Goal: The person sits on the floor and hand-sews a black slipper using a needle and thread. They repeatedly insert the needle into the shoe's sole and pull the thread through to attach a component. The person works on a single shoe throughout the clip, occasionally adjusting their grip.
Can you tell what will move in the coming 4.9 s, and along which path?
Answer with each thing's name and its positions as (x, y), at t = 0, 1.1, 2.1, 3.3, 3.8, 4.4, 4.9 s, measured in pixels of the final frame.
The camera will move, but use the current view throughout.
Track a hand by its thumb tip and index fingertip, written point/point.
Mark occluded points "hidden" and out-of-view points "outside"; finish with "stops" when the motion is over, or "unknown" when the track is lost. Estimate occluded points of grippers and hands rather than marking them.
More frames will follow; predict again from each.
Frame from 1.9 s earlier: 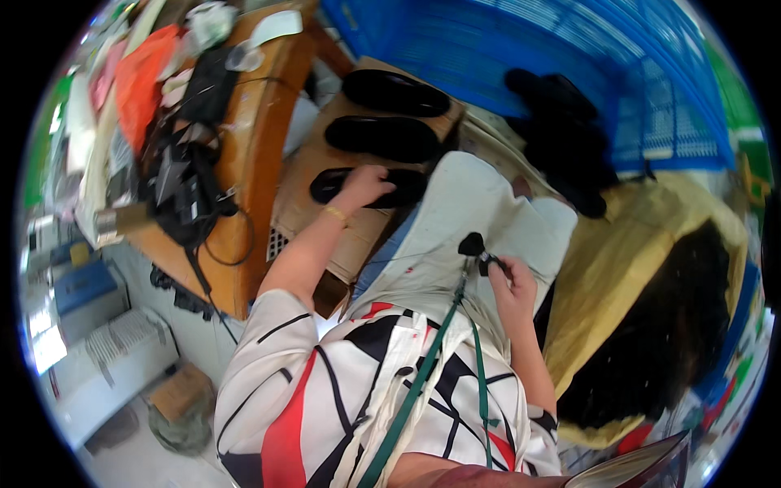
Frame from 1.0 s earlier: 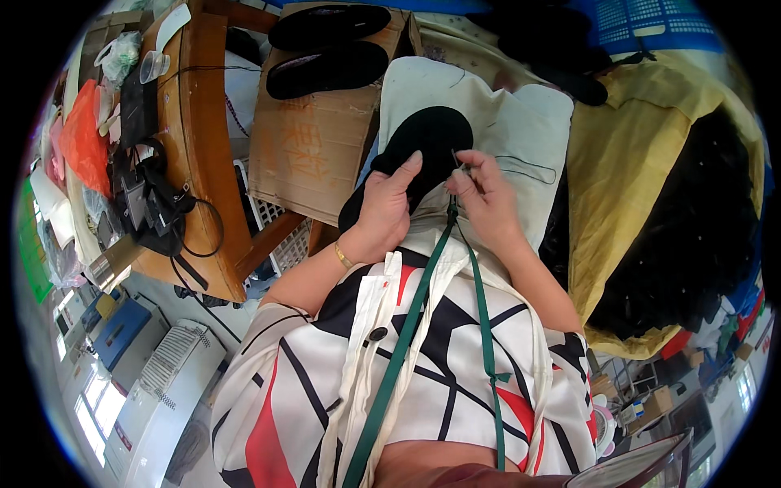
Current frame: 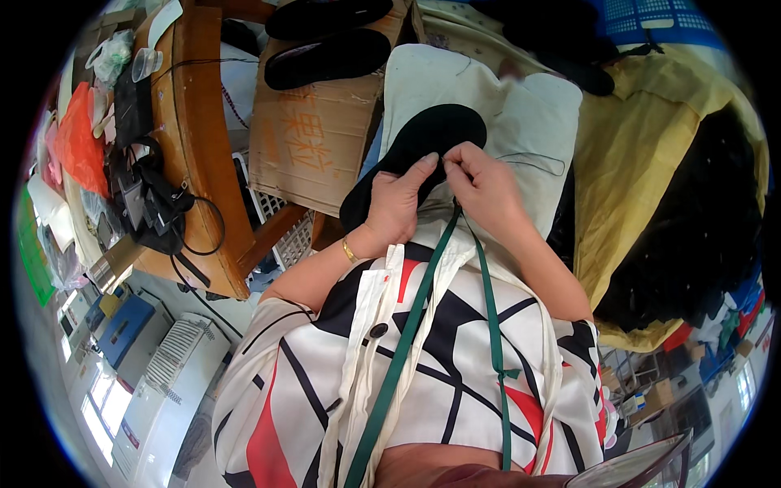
black slipper: (411, 159) (410, 163) (472, 135) (484, 151) stops
small black fabric bow: hidden (421, 171) hidden (447, 174) (462, 178) (461, 179) (482, 185)
sewing needle with black thread: (442, 159) (442, 163) (714, 251) (633, 194) (472, 181) (471, 181) (485, 192)
left hand: (429, 157)/(436, 150) (445, 171)/(453, 165) (478, 181)/(486, 162) (464, 177)/(457, 172) (456, 167)/(464, 166) (455, 167)/(463, 165) (476, 187)/(474, 180)
right hand: (452, 169)/(449, 160) (449, 157)/(451, 152) (714, 248)/(708, 248) (628, 195)/(626, 189) (484, 199)/(478, 187) (485, 198)/(479, 187) (488, 199)/(482, 197)

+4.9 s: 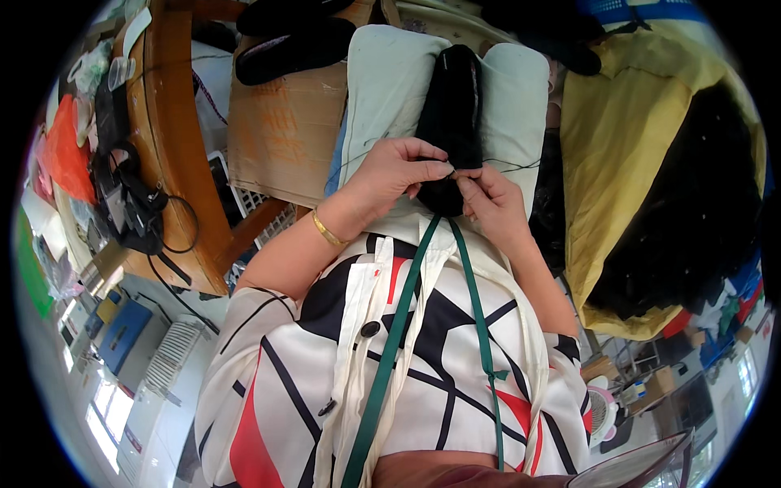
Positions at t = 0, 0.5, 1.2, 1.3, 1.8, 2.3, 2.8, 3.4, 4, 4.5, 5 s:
small black fabric bow: (454, 166) (459, 160) (458, 160) (459, 161) (455, 162) (452, 172) (448, 172) (454, 189) stops
sewing needle with black thread: (459, 173) (465, 169) (462, 169) (462, 170) (484, 158) (470, 170) (451, 174) (505, 147) (548, 127) (458, 169) (441, 167)
left hand: (446, 167)/(445, 161) (450, 164)/(449, 157) (448, 166)/(447, 159) (449, 167)/(448, 161) (451, 175)/(449, 166) (446, 181)/(447, 169) (444, 180)/(444, 171) (446, 195)/(450, 182) stops
right hand: (462, 181)/(455, 179) (461, 175)/(457, 177) (461, 175)/(456, 170) (459, 172)/(456, 160) (464, 157)/(468, 141) (470, 175)/(468, 166) (456, 178)/(458, 180) unknown

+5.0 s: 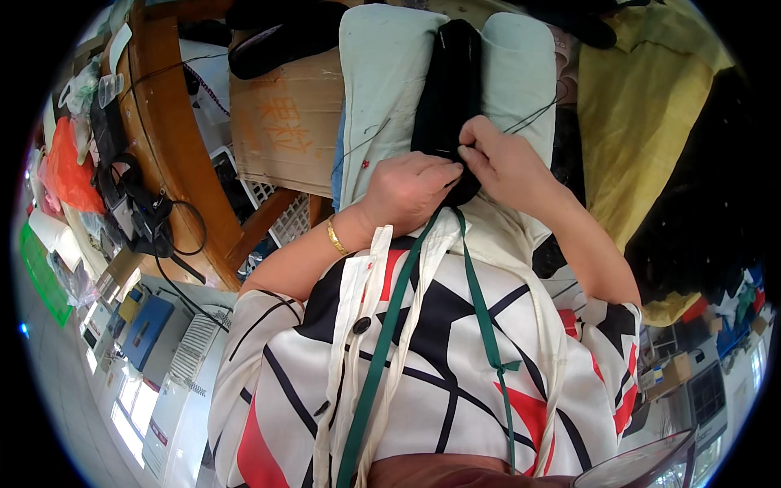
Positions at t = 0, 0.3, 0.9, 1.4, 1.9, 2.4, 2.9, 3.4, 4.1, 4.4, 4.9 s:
small black fabric bow: (460, 172) (459, 170) (458, 166) (459, 160) (461, 159) (458, 159) (457, 159) (451, 155) (450, 159) stops
sewing needle with black thread: (449, 151) (446, 149) (471, 53) (590, 9) hidden (468, 158) (465, 161) (459, 153) hidden hidden hidden
left hand: (450, 182)/(456, 172) (448, 182)/(454, 169) (451, 174)/(453, 161) (451, 169)/(452, 155) (454, 167)/(452, 153) (449, 168)/(446, 154) (449, 168)/(445, 155) (448, 169)/(444, 158) (429, 162)/(433, 149) (436, 162)/(442, 149) (443, 172)/(446, 153)
right hand: (467, 152)/(469, 141) (462, 137)/(459, 124) (457, 77)/(455, 92) unknown

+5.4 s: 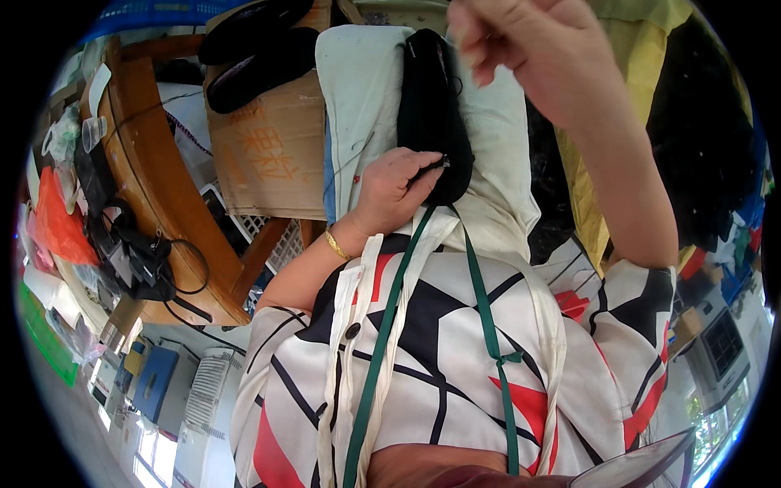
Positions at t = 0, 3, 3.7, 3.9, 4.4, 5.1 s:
black slipper: (432, 117) (370, 92) (373, 130) stops
small black fabric bow: (444, 162) (330, 123) (344, 96) (356, 96) (362, 89) (357, 83)
sewing needle with black thread: (451, 10) hidden (484, 34) (378, 72) (370, 66) (350, 80)
left hand: (436, 174)/(437, 160) (290, 100)/(288, 75) (346, 106)/(333, 102) (353, 110)/(343, 100) (353, 98)/(352, 101) (359, 105)/(348, 78)

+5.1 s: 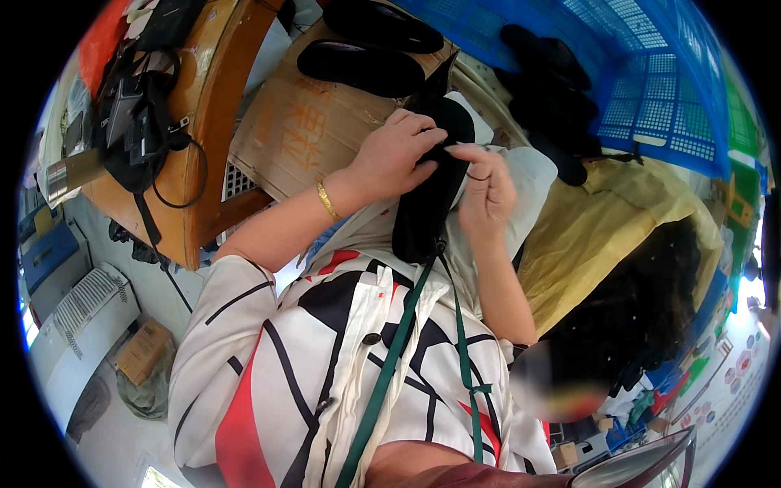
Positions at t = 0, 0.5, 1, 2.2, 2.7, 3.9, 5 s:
sewing needle with black thread: (456, 145) (442, 185) (493, 182) (436, 150) (436, 151) (439, 148) (453, 124)
left hand: (433, 160)/(444, 137) (434, 155)/(442, 143) (438, 157)/(443, 134) (432, 136)/(428, 139) (431, 136)/(425, 141) (430, 134)/(430, 141) (435, 140)/(431, 144)
right hand: (477, 158)/(465, 161) (471, 195)/(453, 212) (505, 198)/(494, 198) (441, 171)/(439, 164) (441, 167)/(442, 162) (446, 160)/(449, 155) (460, 124)/(463, 127)

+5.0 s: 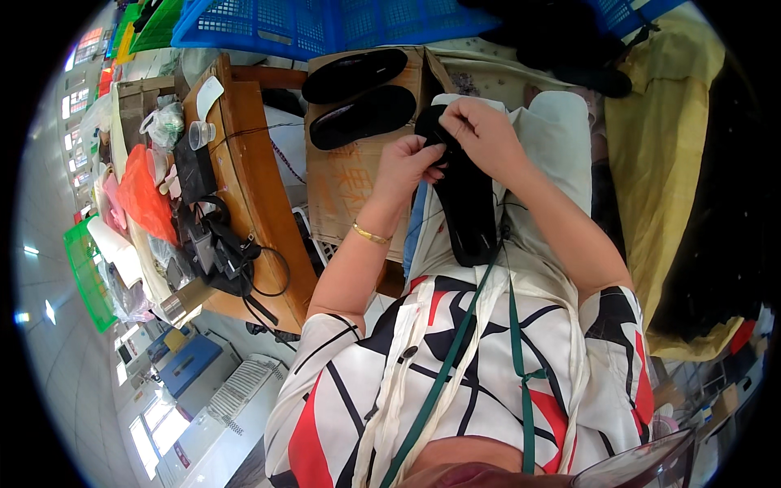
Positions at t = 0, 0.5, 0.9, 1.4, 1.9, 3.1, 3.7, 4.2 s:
sewing needle with black thread: (441, 124) (433, 97) (437, 141) (497, 95) (750, 147) (479, 111) (473, 129) (460, 150)
left hand: (440, 146)/(440, 151) (440, 146)/(441, 151) (438, 147)/(442, 151) (441, 143)/(440, 152) (449, 144)/(443, 150) (449, 165)/(433, 132) (446, 162)/(444, 136) (464, 132)/(454, 126)
right hand: (445, 120)/(452, 120) (435, 103)/(443, 101) (444, 142)/(451, 138) (501, 95)/(496, 107) unknown

